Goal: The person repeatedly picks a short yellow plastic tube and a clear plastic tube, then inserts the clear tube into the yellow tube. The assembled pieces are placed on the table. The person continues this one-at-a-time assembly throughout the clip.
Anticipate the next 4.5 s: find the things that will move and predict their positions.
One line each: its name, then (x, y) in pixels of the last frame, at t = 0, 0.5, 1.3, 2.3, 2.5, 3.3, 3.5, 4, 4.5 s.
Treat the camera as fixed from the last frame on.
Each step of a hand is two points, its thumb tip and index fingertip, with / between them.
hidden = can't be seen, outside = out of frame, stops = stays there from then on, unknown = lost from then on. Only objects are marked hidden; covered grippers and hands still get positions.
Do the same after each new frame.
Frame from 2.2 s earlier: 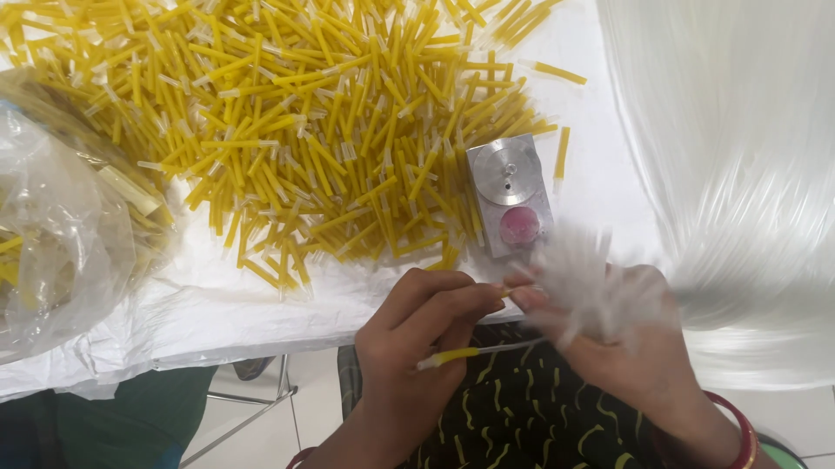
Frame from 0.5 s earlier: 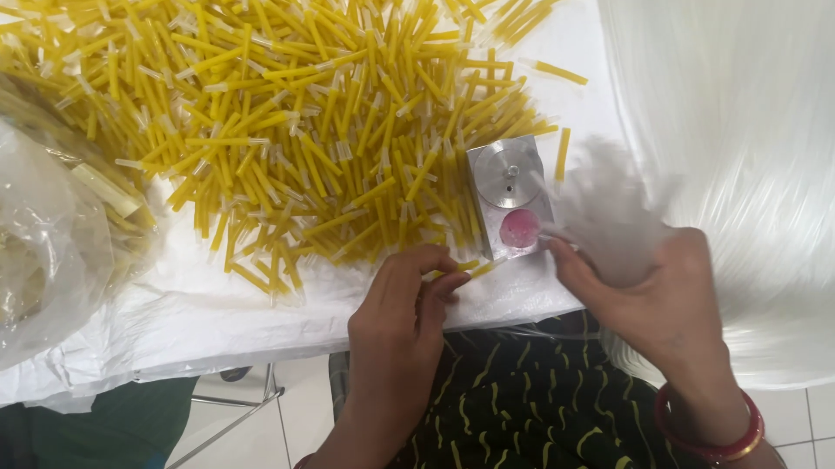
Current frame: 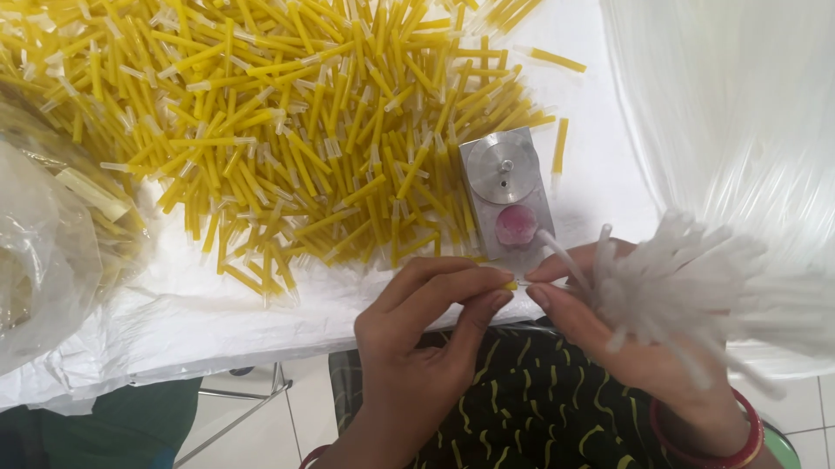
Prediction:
bundle of clear plastic tubes: (659, 289) (672, 287) (605, 267) (570, 384) (657, 299) (664, 269) (636, 284) (596, 242) (596, 245)
short yellow tube: (506, 285) (492, 295) (500, 304) (464, 401) hidden hidden hidden hidden hidden
short yellow tube: (457, 259) (457, 259) (457, 259) (457, 259) (457, 259) (489, 277) (494, 277) (501, 287) (511, 304)
left hand: (498, 294)/(494, 272) (483, 301)/(480, 285) (474, 311)/(490, 293) (478, 357)/(493, 328) (501, 345)/(500, 324) (486, 290)/(482, 267) (492, 287)/(485, 273) (482, 293)/(492, 276) (482, 306)/(498, 296)
right hand: (550, 299)/(549, 275) (549, 309)/(536, 300) (532, 307)/(526, 298) (546, 378)/(520, 334) (558, 324)/(542, 302) (554, 285)/(552, 262) (540, 298)/(543, 277) (524, 281)/(511, 285) (532, 300)/(522, 305)

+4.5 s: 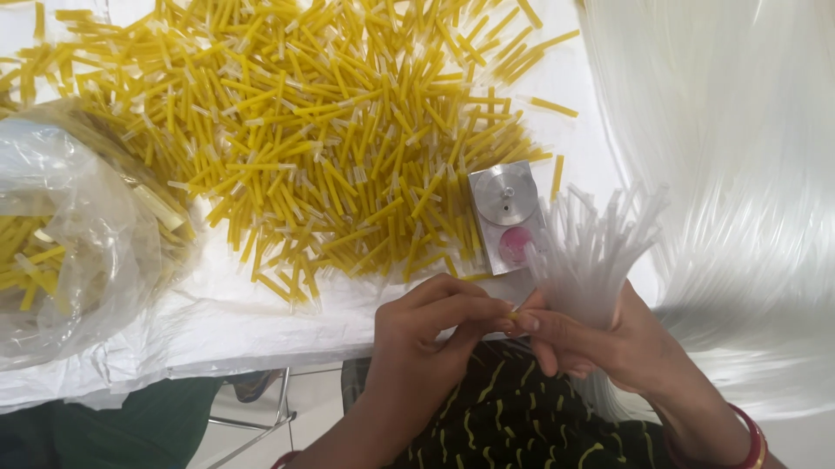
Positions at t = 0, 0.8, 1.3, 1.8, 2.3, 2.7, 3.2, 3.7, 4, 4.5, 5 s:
bundle of clear plastic tubes: (584, 267) (659, 287) (624, 265) (612, 334) (601, 295) (589, 294) (544, 385) (670, 263) (670, 271) (652, 252) (609, 285)
short yellow tube: (511, 315) (505, 357) (491, 332) (471, 385) (493, 394) (504, 406) hidden hidden hidden hidden hidden
short yellow tube: (475, 276) (475, 276) (482, 290) (490, 305) (499, 319) hidden hidden hidden hidden hidden hidden
short yellow tube: hidden hidden hidden hidden hidden hidden hidden hidden hidden (476, 272) (493, 283)
left hand: (486, 319)/(500, 308) (474, 308)/(480, 295) (427, 320)/(458, 290) (484, 315)/(484, 297) (481, 320)/(487, 313) (481, 337)/(500, 322) (500, 393)/(497, 354) (525, 346)/(530, 335) (442, 276)/(437, 253) (460, 276)/(456, 262) (487, 287)/(486, 274)
right hand: (530, 315)/(522, 322) (567, 310)/(561, 296) (546, 286)/(546, 270) (525, 321)/(525, 303) (523, 321)/(510, 319) (520, 336)/(511, 336) (555, 400)/(538, 362) (576, 286)/(560, 280) (576, 295)/(571, 264) (554, 265)/(554, 245) (532, 295)/(530, 278)

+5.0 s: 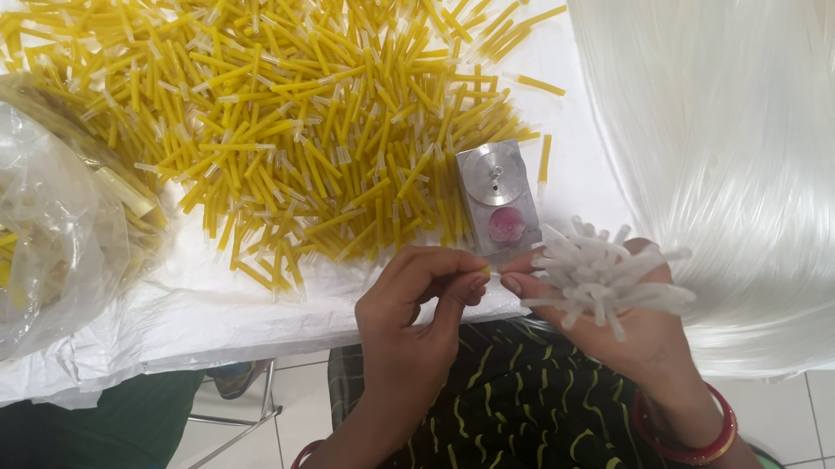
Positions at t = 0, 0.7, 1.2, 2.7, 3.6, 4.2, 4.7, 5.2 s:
bundle of clear plastic tubes: (600, 274) (589, 245) (672, 198) (647, 237) (591, 308) (588, 293) (587, 326) (615, 242)
short yellow tube: hidden hidden hidden (468, 239) (495, 281) (496, 310) hidden hidden
left hand: (477, 277)/(476, 264) (462, 292)/(482, 274) (420, 420)/(418, 410) (458, 251)/(447, 235) (472, 292)/(478, 274) (475, 317)/(480, 303) (477, 337)/(483, 314) (430, 256)/(425, 247)
right hand: (522, 285)/(521, 267) (513, 291)/(504, 294) (599, 205)/(576, 219) (557, 250)/(550, 230) (518, 290)/(515, 273) (527, 311)/(522, 317) (520, 339)/(510, 321) (546, 257)/(558, 251)

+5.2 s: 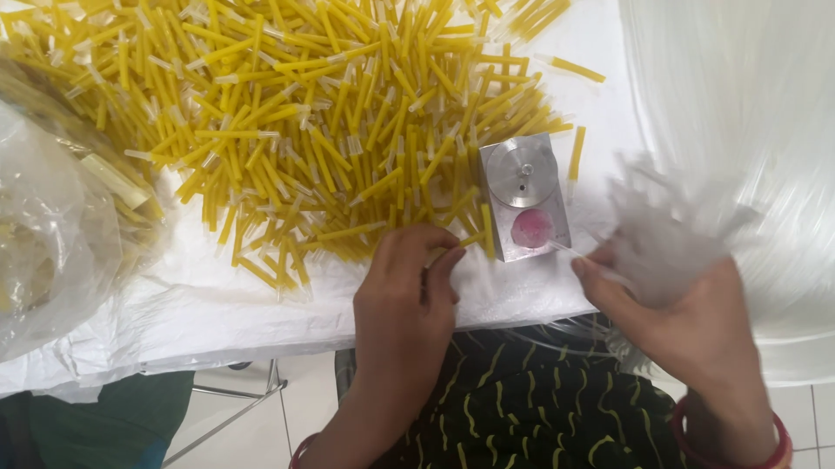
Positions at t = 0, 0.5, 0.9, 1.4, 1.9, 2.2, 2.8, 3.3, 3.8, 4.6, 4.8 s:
bundle of clear plastic tubes: (665, 248) (660, 294) (589, 293) (659, 266) (550, 285) (666, 292) (662, 244) (624, 280) (599, 259) (648, 270) (606, 238)
short yellow tube: (463, 244) (512, 272) (514, 275) (486, 321) hidden hidden hidden hidden hidden hidden hidden
short yellow tube: hidden hidden hidden hidden hidden hidden hidden (509, 265) (510, 284) hidden hidden
left hand: (453, 255)/(447, 245) (506, 283)/(503, 260) (489, 289)/(507, 272) (459, 329)/(477, 322) (541, 336)/(537, 315) (493, 291)/(497, 284) (441, 254)/(464, 222) (499, 274)/(499, 255) (482, 292)/(503, 275) (498, 261)/(494, 250) (474, 226)/(463, 222)
right hand: (582, 260)/(596, 254) (550, 277)/(549, 265) (567, 306)/(541, 281) (568, 270)/(549, 268) (530, 334)/(517, 233) (568, 309)/(563, 293) (574, 269)/(567, 247) (541, 281)/(544, 265) (529, 284)/(526, 297) (575, 274)/(561, 262) (585, 259)/(589, 228)

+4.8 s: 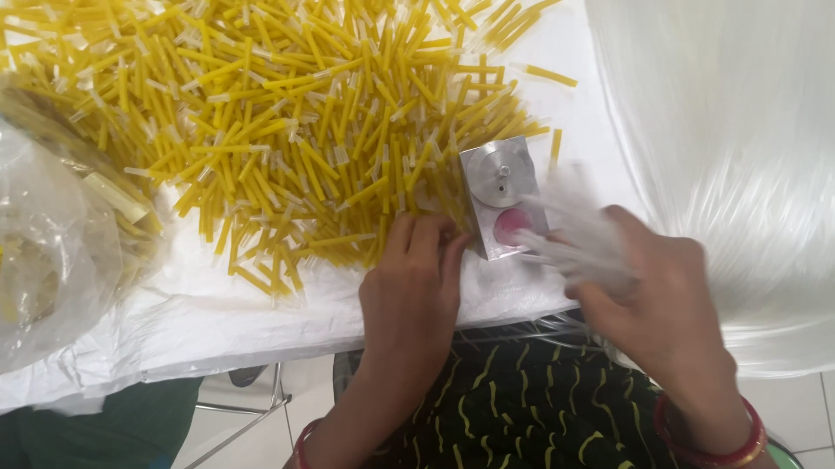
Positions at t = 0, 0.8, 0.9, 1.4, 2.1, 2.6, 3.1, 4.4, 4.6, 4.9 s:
bundle of clear plastic tubes: (587, 245) (644, 287) (638, 289) (583, 301) (581, 312) (600, 281) (542, 325) (623, 308) (606, 304) (601, 269)
short yellow tube: hidden (487, 272) (493, 272) (496, 282) (501, 296) (505, 306) hidden hidden hidden hidden
left hand: (459, 237)/(449, 233) (487, 283)/(484, 269) (487, 281)/(484, 266) (472, 291)/(481, 270) (475, 311)/(497, 289) (490, 313)/(503, 293) (493, 351)/(502, 326) (484, 292)/(480, 268) (477, 291)/(480, 273) (468, 294)/(483, 277)
right hand: (569, 266)/(571, 236) (540, 291)/(529, 268) (544, 293)/(530, 267) (522, 306)/(517, 280) (524, 323)/(519, 312) (529, 311)/(521, 317) (530, 360)/(491, 274) (538, 297)/(531, 275) (548, 297)/(531, 276) (527, 295)/(512, 288)

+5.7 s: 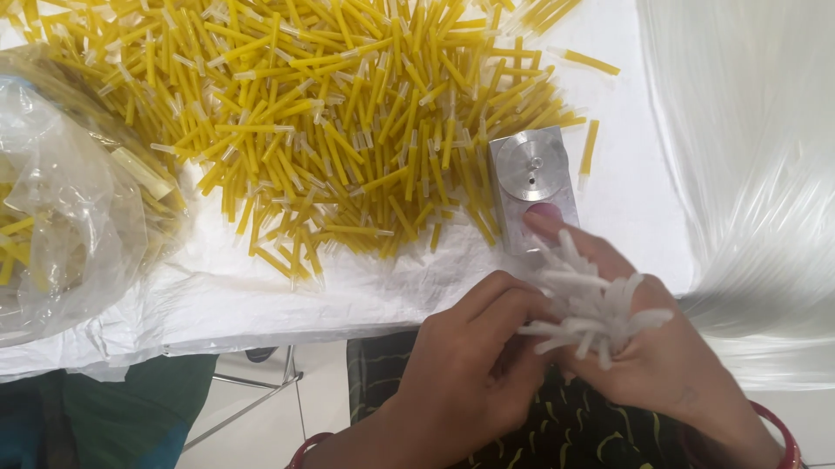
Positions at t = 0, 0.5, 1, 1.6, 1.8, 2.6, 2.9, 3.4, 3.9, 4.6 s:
bundle of clear plastic tubes: (590, 306) (689, 298) (703, 240) (725, 278) (704, 319) (656, 290) (662, 275) (597, 335) (732, 282) (714, 259)
short yellow tube: hidden hidden hidden (520, 254) (534, 263) (549, 280) (547, 283) hidden hidden hidden
left hand: (546, 350)/(555, 318) (520, 305)/(526, 285) (419, 199)/(426, 190) (512, 259)/(512, 242) (524, 270)/(527, 255) (517, 296)/(538, 279) (525, 300)/(544, 284) (568, 373)/(568, 340) (439, 287)/(453, 263) (480, 279)/(484, 245)
right hand: (559, 349)/(537, 220) (585, 317)/(576, 288) (625, 259)/(631, 251) (604, 270)/(604, 246) (592, 285)/(587, 253) (594, 288)/(561, 258) (568, 295)/(548, 285) (576, 343)/(555, 207) (603, 296)/(602, 283) (635, 246)/(634, 225)

